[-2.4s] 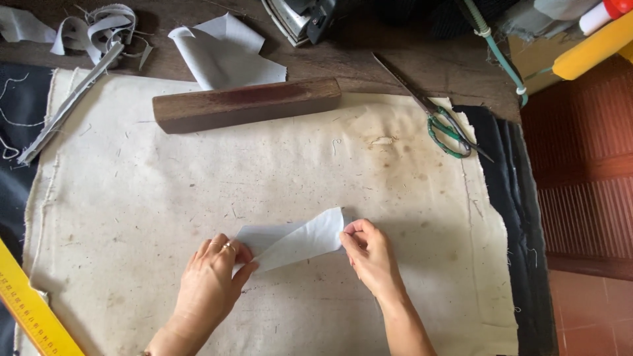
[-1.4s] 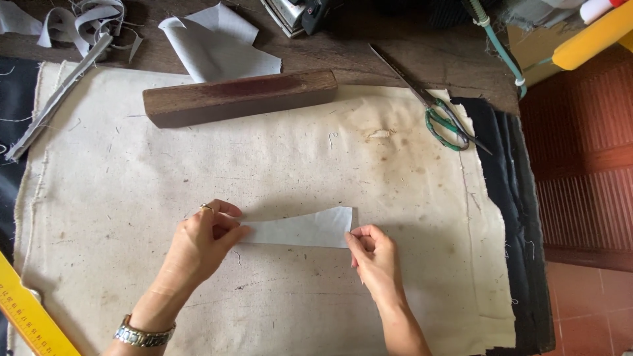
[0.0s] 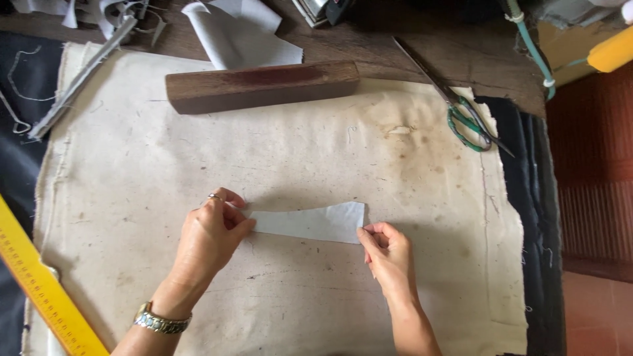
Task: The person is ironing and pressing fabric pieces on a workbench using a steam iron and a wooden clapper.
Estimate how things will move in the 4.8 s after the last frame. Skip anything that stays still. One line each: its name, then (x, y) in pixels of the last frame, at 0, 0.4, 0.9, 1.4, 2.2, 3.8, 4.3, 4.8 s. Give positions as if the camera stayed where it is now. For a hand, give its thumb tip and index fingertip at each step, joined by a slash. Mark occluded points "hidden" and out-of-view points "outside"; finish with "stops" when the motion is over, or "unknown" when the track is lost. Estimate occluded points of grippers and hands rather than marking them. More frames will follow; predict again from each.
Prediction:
steam iron with red knob: (321, 11) (321, 11) (321, 11) (321, 11) (321, 11) (321, 11) outside (387, 19)
left hand: (249, 224)/(243, 212) (250, 225)/(245, 216) (246, 225)/(238, 220) (261, 257)/(265, 231) (259, 253)/(263, 229) (268, 245)/(266, 231) unknown
right hand: (359, 231)/(359, 238) (358, 233)/(360, 241) (357, 234)/(357, 229) (357, 233)/(357, 228) (358, 230)/(356, 226) (370, 12)/outside outside outside

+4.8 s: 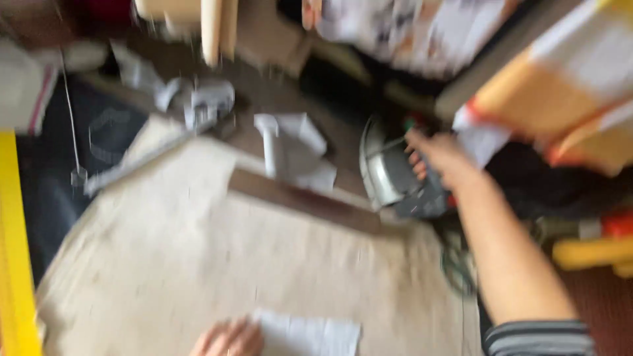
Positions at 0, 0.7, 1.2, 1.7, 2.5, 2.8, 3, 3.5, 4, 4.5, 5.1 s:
steam iron with red knob: (405, 173) outside outside outside (291, 354) outside outside outside outside (270, 355) (312, 355)
long yellow ruler: (14, 247) (14, 247) (14, 247) (14, 247) (14, 247) outside outside outside outside stops
left hand: (251, 355)/(263, 333) outside/(263, 336) outside/(260, 338) outside/(257, 338) outside/(174, 345) outside outside outside outside/(12, 346) outside/(6, 342) outside/(0, 342)
right hand: (408, 131)/(410, 149) (419, 351)/(418, 346) outside outside outside outside outside outside outside outside/(304, 350) outside

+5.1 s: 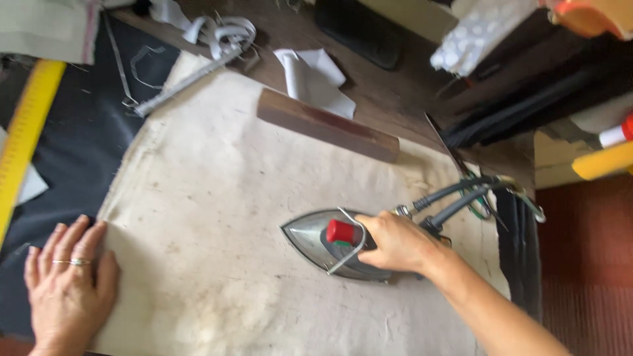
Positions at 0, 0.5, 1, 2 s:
steam iron with red knob: (346, 243) (345, 247) (322, 234) hidden
long yellow ruler: (24, 138) (24, 138) (24, 138) outside
thin metal wire loop turner: (118, 61) (118, 61) (118, 61) (104, 43)
left hand: (109, 257)/(99, 225) (102, 257)/(89, 226) (91, 254)/(77, 223) (22, 181)/(33, 176)
right hand: (366, 255)/(373, 244) (361, 256)/(366, 243) (327, 214)/(332, 191) (114, 83)/(120, 88)

